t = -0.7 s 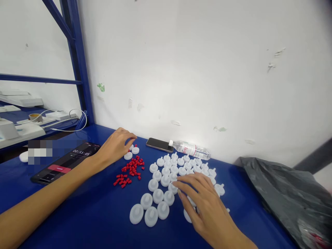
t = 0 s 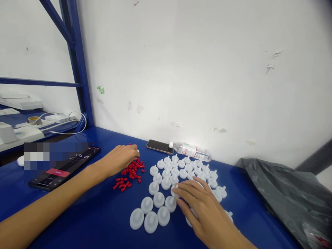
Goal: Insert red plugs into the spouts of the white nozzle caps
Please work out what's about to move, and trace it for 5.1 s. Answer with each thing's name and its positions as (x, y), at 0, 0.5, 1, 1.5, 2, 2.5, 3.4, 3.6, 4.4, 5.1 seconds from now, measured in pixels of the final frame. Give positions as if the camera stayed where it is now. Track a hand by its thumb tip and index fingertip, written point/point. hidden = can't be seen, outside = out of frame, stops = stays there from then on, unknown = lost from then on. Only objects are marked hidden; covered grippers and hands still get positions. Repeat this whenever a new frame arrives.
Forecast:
white nozzle cap: (175, 190) (180, 192) (178, 197) (180, 199) (170, 207) (141, 144) (140, 157) stops
white nozzle cap: (171, 203) (171, 203) (171, 203) (171, 203) (171, 203) (171, 203) (171, 203) (170, 203) (174, 203) (173, 196)
small red plug: hidden hidden hidden (171, 198) (168, 219) hidden hidden hidden (141, 153) (141, 153)
left hand: (136, 156)/(134, 163) (136, 155)/(136, 159) (163, 174)/(165, 176) (174, 203)/(174, 191) (171, 235)/(184, 216) (149, 150)/(149, 145) (141, 152)/(146, 151) (140, 151)/(142, 153) (138, 160)/(137, 163) (168, 188)/(170, 191)
right hand: (180, 199)/(169, 190) (182, 199)/(174, 191) (180, 204)/(175, 199) (186, 206)/(179, 209) (180, 221)/(174, 232) (194, 211)/(177, 212) (186, 206)/(173, 203) (178, 208)/(167, 202) (177, 210)/(168, 201) (180, 208)/(169, 201)

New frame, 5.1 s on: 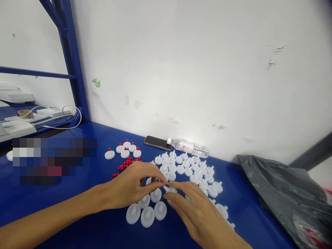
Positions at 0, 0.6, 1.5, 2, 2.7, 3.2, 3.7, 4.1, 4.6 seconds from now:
white nozzle cap: (171, 192) (173, 193) (148, 152) (124, 140) (118, 158) stops
white nozzle cap: (160, 210) (160, 210) (160, 210) (160, 210) (160, 211) (163, 210) (169, 198) (170, 197) (171, 199)
small red plug: (167, 183) (165, 197) (146, 159) hidden hidden hidden hidden (118, 153) (118, 153)
small red plug: hidden hidden hidden hidden hidden hidden hidden (162, 189) (163, 205)
left hand: (165, 184)/(167, 187) (168, 203)/(174, 179) (151, 163)/(151, 153) (135, 140)/(134, 142) (121, 153)/(126, 153) (123, 162)/(125, 166) (145, 164)/(144, 165) (160, 193)/(162, 193) (165, 217)/(175, 182)
right hand: (177, 203)/(166, 197) (186, 201)/(171, 203) (187, 204)/(172, 206) (188, 205)/(171, 205) (166, 221)/(159, 212) (166, 219)/(161, 216) (190, 209)/(162, 204) (180, 204)/(163, 200) (177, 207)/(171, 206)

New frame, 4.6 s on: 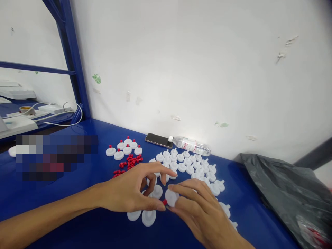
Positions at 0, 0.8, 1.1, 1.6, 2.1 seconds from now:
white nozzle cap: (172, 197) (158, 181) (145, 144) (121, 154) (103, 162)
small red plug: (164, 203) (152, 189) (139, 167) (127, 146) hidden
left hand: (166, 215)/(176, 180) (150, 205)/(166, 184) (149, 140)/(152, 141) (129, 149)/(126, 151) (107, 161)/(108, 156)
right hand: (179, 205)/(172, 204) (183, 210)/(174, 212) (169, 213)/(158, 201) (163, 221)/(154, 195) (157, 222)/(154, 195)

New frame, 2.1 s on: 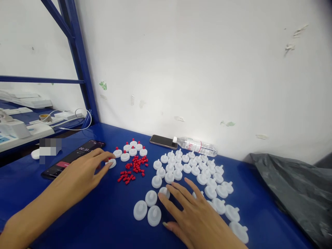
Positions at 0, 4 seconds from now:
left hand: (114, 162)/(115, 157) (121, 179)/(120, 185)
right hand: (162, 222)/(159, 195) (161, 237)/(151, 223)

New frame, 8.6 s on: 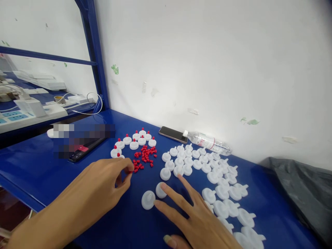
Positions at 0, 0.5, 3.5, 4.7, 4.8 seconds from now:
white nozzle cap: (161, 190) (161, 190) (129, 175) hidden hidden
white nozzle cap: (148, 200) (148, 200) (148, 200) (156, 200) (157, 203)
small red plug: (132, 171) (142, 177) (131, 183) hidden hidden
left hand: (129, 173)/(131, 176) (142, 177)/(151, 177) (138, 182)/(139, 163) (134, 170)/(135, 175) (134, 170)/(135, 177)
right hand: (164, 236)/(155, 202) (163, 230)/(159, 192) (167, 230)/(152, 227) (158, 239)/(151, 204) (157, 240)/(151, 206)

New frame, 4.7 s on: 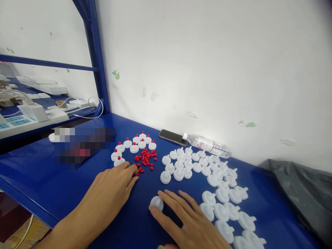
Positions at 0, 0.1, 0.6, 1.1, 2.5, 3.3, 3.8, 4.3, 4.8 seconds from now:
white nozzle cap: (156, 204) (158, 207) (166, 216) (171, 219) (168, 223) (121, 181) hidden hidden hidden
white nozzle cap: (165, 177) (165, 177) (165, 177) (165, 177) (165, 177) (165, 177) (165, 177) (159, 190) (162, 198)
small red plug: hidden hidden (160, 194) (168, 207) (166, 243) (117, 175) hidden hidden hidden
left hand: (134, 174)/(135, 178) (135, 174)/(135, 180) (163, 195)/(158, 199) (172, 209)/(169, 213) outside/(172, 213) (122, 173)/(124, 179) (130, 170)/(131, 169) (131, 172)/(134, 171) (133, 172)/(134, 176)
right hand: (159, 243)/(152, 208) (158, 244)/(152, 210) (170, 216)/(158, 217) (172, 216)/(163, 215) unknown

